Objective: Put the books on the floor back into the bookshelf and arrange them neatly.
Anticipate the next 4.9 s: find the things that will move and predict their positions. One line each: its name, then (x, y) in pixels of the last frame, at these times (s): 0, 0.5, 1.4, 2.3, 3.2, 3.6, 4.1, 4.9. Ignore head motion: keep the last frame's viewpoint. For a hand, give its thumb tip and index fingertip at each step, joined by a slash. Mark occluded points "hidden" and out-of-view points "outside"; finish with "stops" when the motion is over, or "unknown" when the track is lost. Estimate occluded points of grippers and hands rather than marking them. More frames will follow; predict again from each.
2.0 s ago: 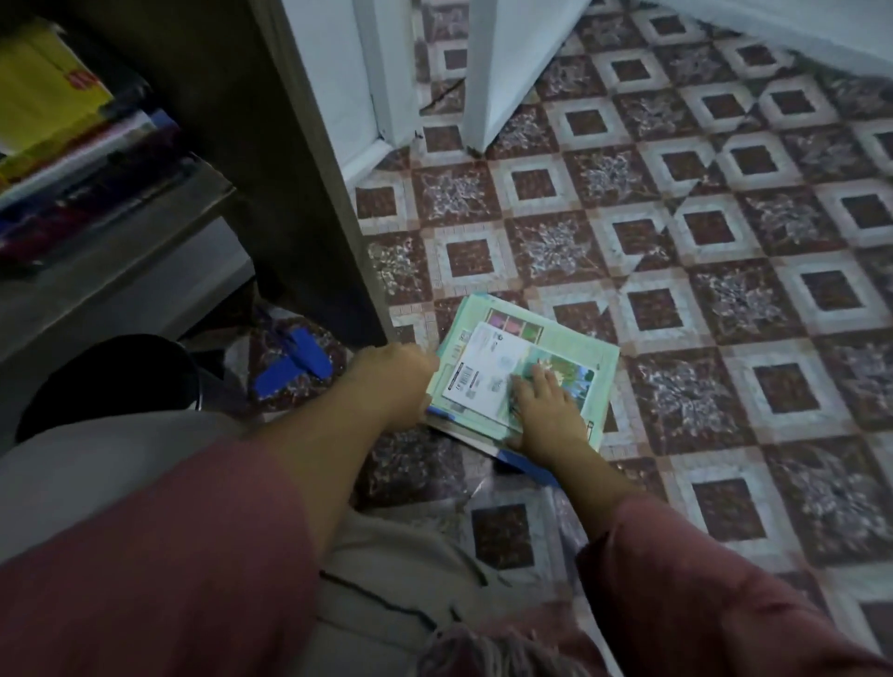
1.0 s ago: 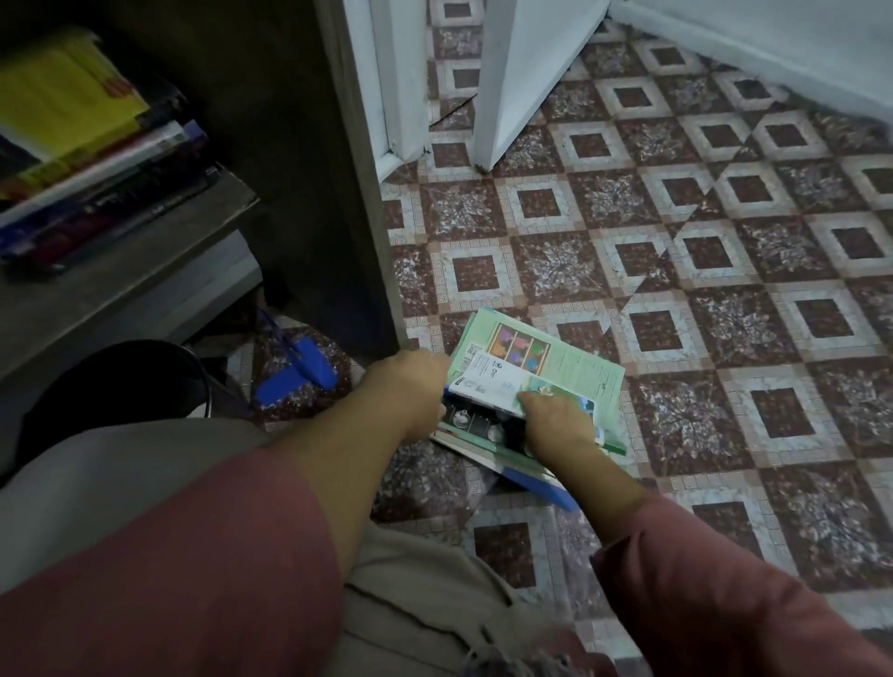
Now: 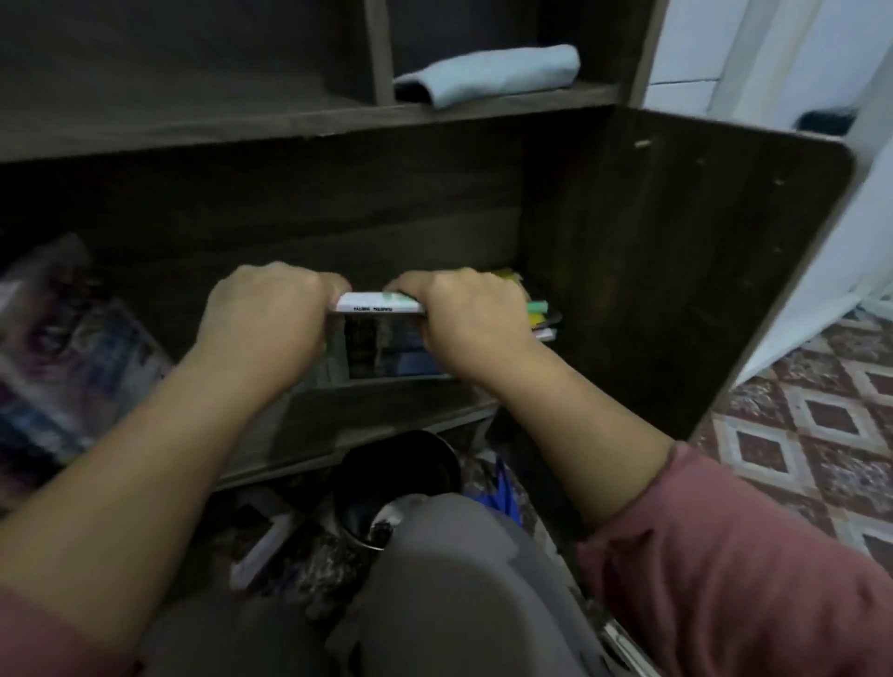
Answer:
small white book with cartoon cover: (380, 302) (306, 422) (328, 348) (486, 297) stops
light green workbook: (391, 346) (275, 392) (275, 405) stops
teal OMG workbook: (707, 646) (707, 646) (707, 646) (707, 646) (707, 646) (707, 646) (770, 627) (841, 608)
left hand: (329, 305)/(346, 299) (238, 463)/(261, 415) (269, 368)/(283, 328) (548, 404)/(543, 381) (653, 607)/(661, 580) (650, 606)/(654, 579) (642, 607)/(641, 581) (707, 562)/(743, 536)
right hand: (413, 299)/(380, 274) (322, 425)/(291, 414) (351, 339)/(324, 325) (571, 403)/(558, 381) outside/(726, 648) outside/(723, 644) outside/(721, 642) (822, 619)/(794, 593)

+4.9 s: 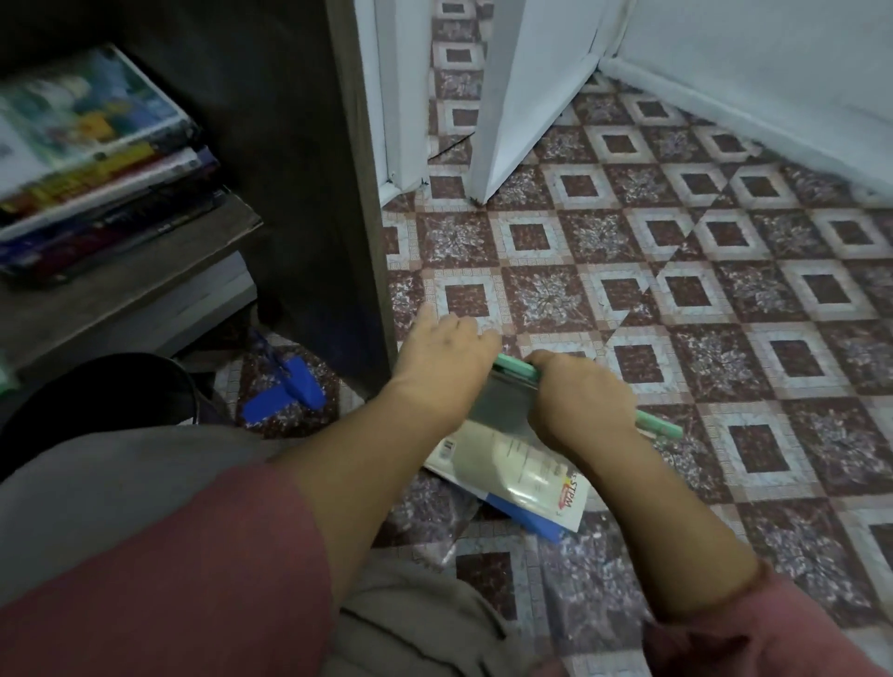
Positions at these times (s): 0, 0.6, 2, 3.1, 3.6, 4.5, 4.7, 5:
teal OMG workbook: (537, 384) (309, 297) outside outside stops
cream Ekonomi Malaysia book: (509, 468) (509, 468) (509, 468) (509, 468) (511, 438) (464, 424) (348, 363) outside
left hand: (451, 377)/(480, 336) (90, 297)/(83, 245) outside (438, 412)/(424, 385) (405, 471)/(391, 451) (410, 441)/(412, 383) (322, 360)/(328, 333) outside
right hand: (546, 384)/(527, 370) (234, 283)/(236, 232) outside (490, 439)/(493, 392) (488, 499)/(524, 428) (507, 427)/(492, 414) (381, 327)/(347, 313) outside

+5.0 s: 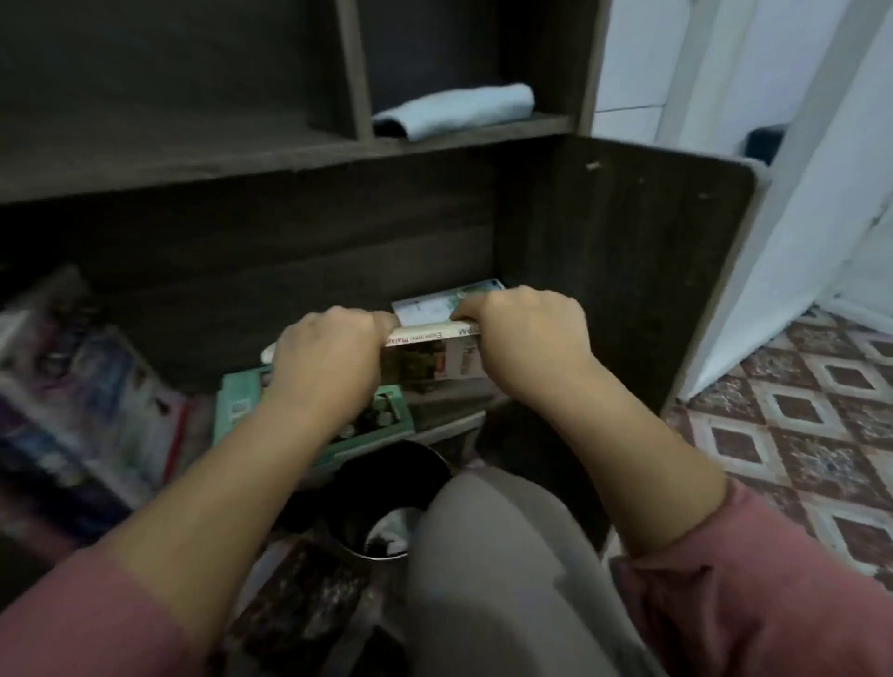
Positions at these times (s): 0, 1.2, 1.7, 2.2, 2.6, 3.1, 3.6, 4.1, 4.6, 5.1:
teal OMG workbook: (328, 412) (328, 412) (328, 412) (328, 412) (328, 412) (328, 412) (295, 401) (302, 401) (284, 393) (197, 343)
cream Ekonomi Malaysia book: (426, 346) (290, 414) (219, 398) (88, 360) (82, 396) (87, 386) (79, 388) stops
left hand: (370, 341)/(400, 326) (278, 478)/(230, 429) (248, 402)/(252, 370) (73, 391)/(22, 344) (12, 358)/(12, 361) (32, 353)/outside (263, 448)/(258, 417) (298, 459)/(287, 426) (286, 431)/(282, 412) (195, 374)/(152, 321)
right hand: (480, 319)/(447, 305) (368, 440)/(344, 394) (283, 385)/(269, 351) (308, 460)/(276, 419) (306, 464)/(279, 428) (312, 464)/(291, 432) (359, 444)/(341, 402) (382, 438)/(358, 393) (372, 384)/(361, 370) (338, 448)/(330, 409)

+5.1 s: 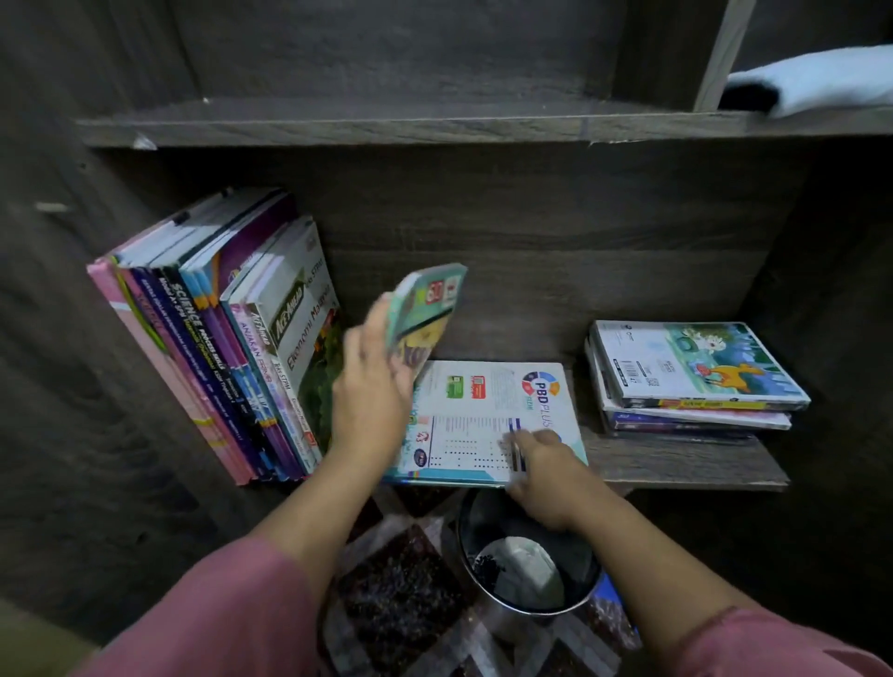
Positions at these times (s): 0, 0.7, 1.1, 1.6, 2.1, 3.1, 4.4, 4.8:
light green workbook: (366, 409) (366, 409) (366, 409) (366, 409) (366, 409) (366, 409) (366, 409) (446, 402)
teal OMG workbook: (419, 328) (313, 332) (317, 336) (251, 353) stops
white and blue PBD Plus workbook: (488, 419) (488, 419) (488, 419) (488, 419) (469, 416) (374, 314) (253, 349) (253, 349)
left hand: (399, 355)/(381, 292) (293, 295)/(273, 298) (277, 310)/(247, 304) (385, 390)/(386, 340) (463, 484)/(463, 439) (361, 347)/(332, 314) (426, 407)/(407, 341) (473, 456)/(472, 405)
right hand: (509, 478)/(506, 427) (497, 498)/(502, 435) (497, 498)/(501, 436) (514, 493)/(502, 428) (524, 492)/(533, 432) (500, 462)/(490, 410) (534, 476)/(519, 431) (527, 418)/(515, 397)

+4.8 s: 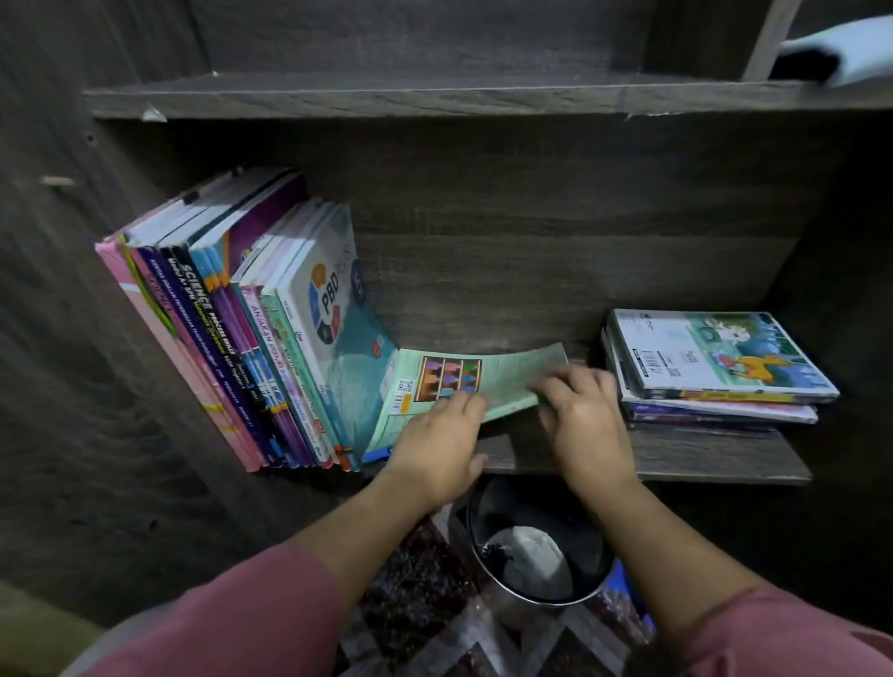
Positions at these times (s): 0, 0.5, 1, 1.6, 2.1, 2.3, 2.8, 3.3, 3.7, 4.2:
light green workbook: (467, 391) (430, 321) (354, 344) (354, 347) (341, 329) stops
cream Ekonomi Malaysia book: (272, 328) (272, 328) (272, 328) (272, 328) (272, 328) (272, 328) (272, 328) (272, 328) (249, 312) (269, 397)
left hand: (489, 447)/(489, 394) (408, 348)/(393, 322) (346, 357)/(294, 288) (319, 373)/(281, 282) (321, 373)/(245, 253) (309, 359)/(243, 254) (299, 356)/(221, 256) (308, 335)/(263, 277) (310, 319)/(261, 302) (278, 330)/(261, 259)
right hand: (545, 408)/(534, 387) (531, 398)/(535, 362) (482, 425)/(477, 400) (358, 503)/(386, 411) (338, 465)/(369, 382) (342, 468)/(369, 382) (373, 473)/(374, 392) (408, 476)/(402, 406) stops

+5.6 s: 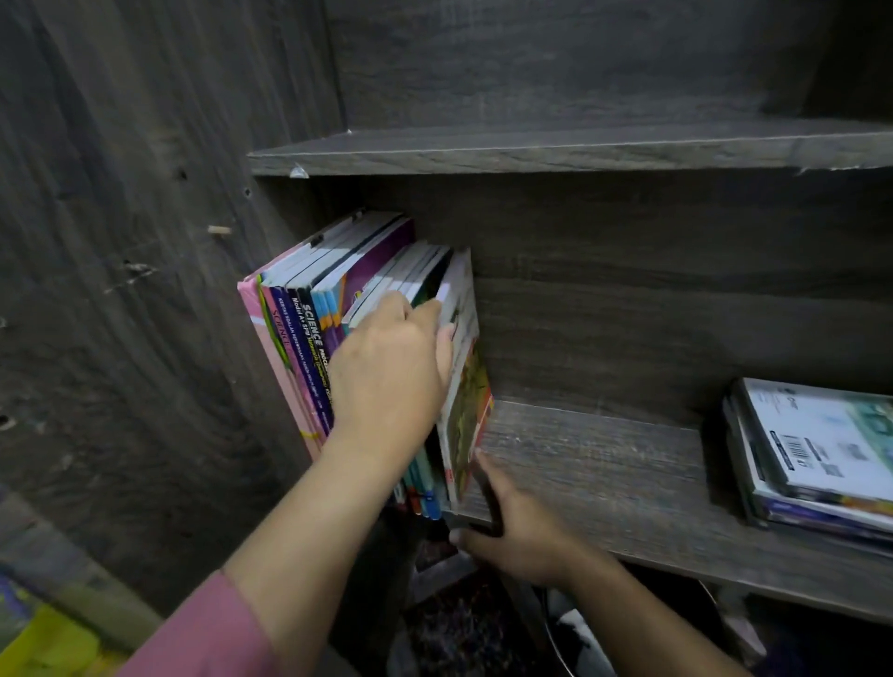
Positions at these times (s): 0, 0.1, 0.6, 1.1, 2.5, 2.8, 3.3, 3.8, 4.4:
cream Ekonomi Malaysia book: (463, 377) (460, 374) (438, 369) (434, 374) (446, 372) (446, 372) (446, 372) (446, 372) hidden
left hand: (445, 323)/(430, 312) (437, 337)/(410, 306) (401, 393)/(332, 282) (398, 399)/(331, 283) (350, 344)/(337, 316) (397, 376)/(363, 305) (476, 395)/(452, 338) outside outside
right hand: (449, 532)/(475, 441) (439, 525)/(470, 437) (401, 507)/(463, 412) (432, 519)/(453, 415) (536, 522)/(529, 470) (534, 525)/(527, 477) (567, 517)/(564, 459) unknown

